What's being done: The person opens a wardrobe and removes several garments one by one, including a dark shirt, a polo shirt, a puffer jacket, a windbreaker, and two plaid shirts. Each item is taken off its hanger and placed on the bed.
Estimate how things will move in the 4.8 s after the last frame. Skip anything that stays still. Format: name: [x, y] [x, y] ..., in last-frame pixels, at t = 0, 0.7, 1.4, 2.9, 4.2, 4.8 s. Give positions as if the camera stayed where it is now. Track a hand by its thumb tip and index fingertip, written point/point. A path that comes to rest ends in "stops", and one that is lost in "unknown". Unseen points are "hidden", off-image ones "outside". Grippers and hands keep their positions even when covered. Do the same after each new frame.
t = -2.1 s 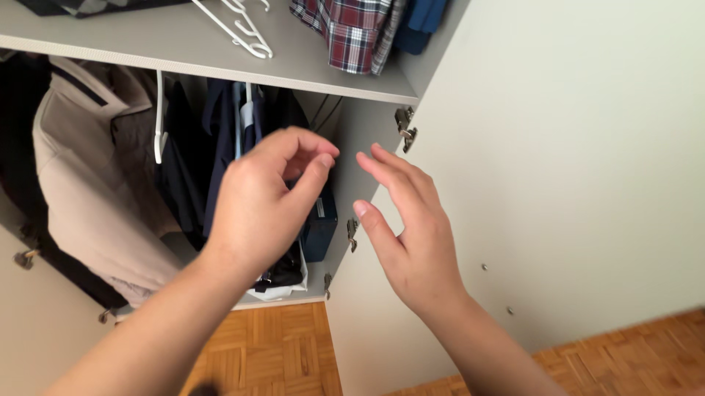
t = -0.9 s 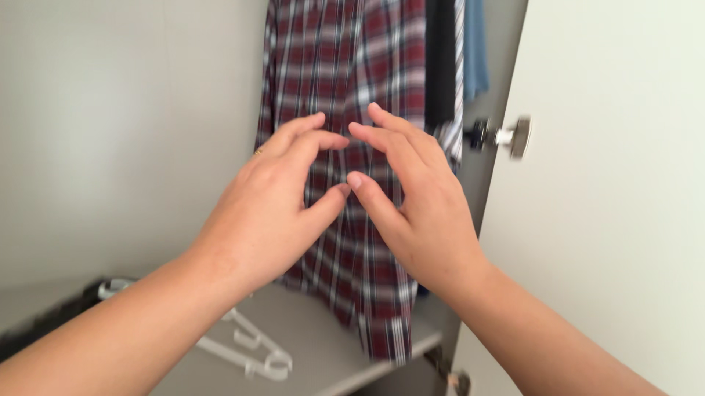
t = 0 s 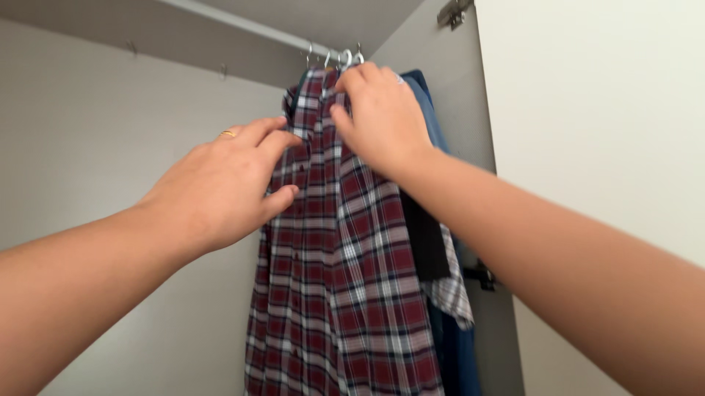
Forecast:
maroon plaid shirt on a teal hanger: [336, 259] [335, 219] [350, 203] [475, 310] hidden hidden
left hand: [292, 191]/[291, 134] [268, 163]/[269, 104] [271, 171]/[271, 118] [377, 118]/[349, 51] unknown
right hand: [335, 108]/[344, 90] [353, 85]/[354, 84] [366, 68]/[377, 70] outside unknown

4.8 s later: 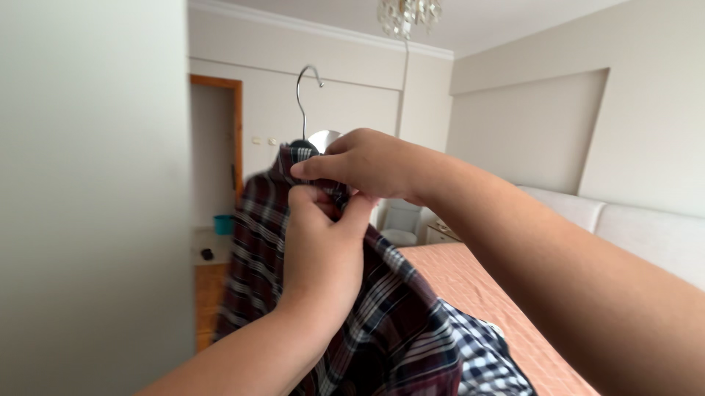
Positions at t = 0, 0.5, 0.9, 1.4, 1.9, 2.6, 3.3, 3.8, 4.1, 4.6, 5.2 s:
maroon plaid shirt on a teal hanger: [358, 314] [379, 313] [408, 357] [389, 367] outside [443, 381] outside outside stops
left hand: [365, 188]/[341, 204] [432, 188]/[411, 185] [420, 215]/[411, 221] [383, 252]/[377, 236] [392, 292]/[387, 275] [505, 342]/[488, 317] outside/[491, 376] outside/[494, 367] [500, 389]/outside outside outside
right hand: [296, 172]/[324, 185] [394, 160]/[396, 171] [430, 217]/[424, 224] [405, 237]/[395, 244] [409, 276]/[397, 280] [502, 304]/[496, 310] [505, 346]/[512, 359] [524, 337]/[528, 350] [518, 355]/[539, 380] outside outside

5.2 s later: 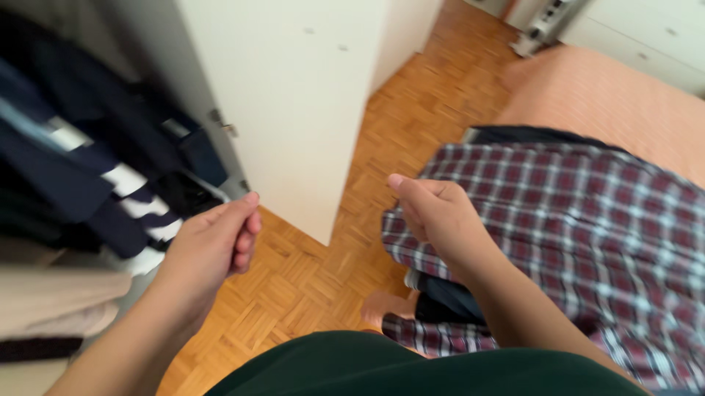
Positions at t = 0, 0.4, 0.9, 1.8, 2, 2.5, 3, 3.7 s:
left hand: [252, 198]/[251, 233] [119, 195]/[138, 224] [51, 160]/[98, 179] outside outside outside unknown
right hand: [396, 180]/[426, 218] [299, 140]/[337, 167] [200, 73]/[250, 90] outside outside unknown

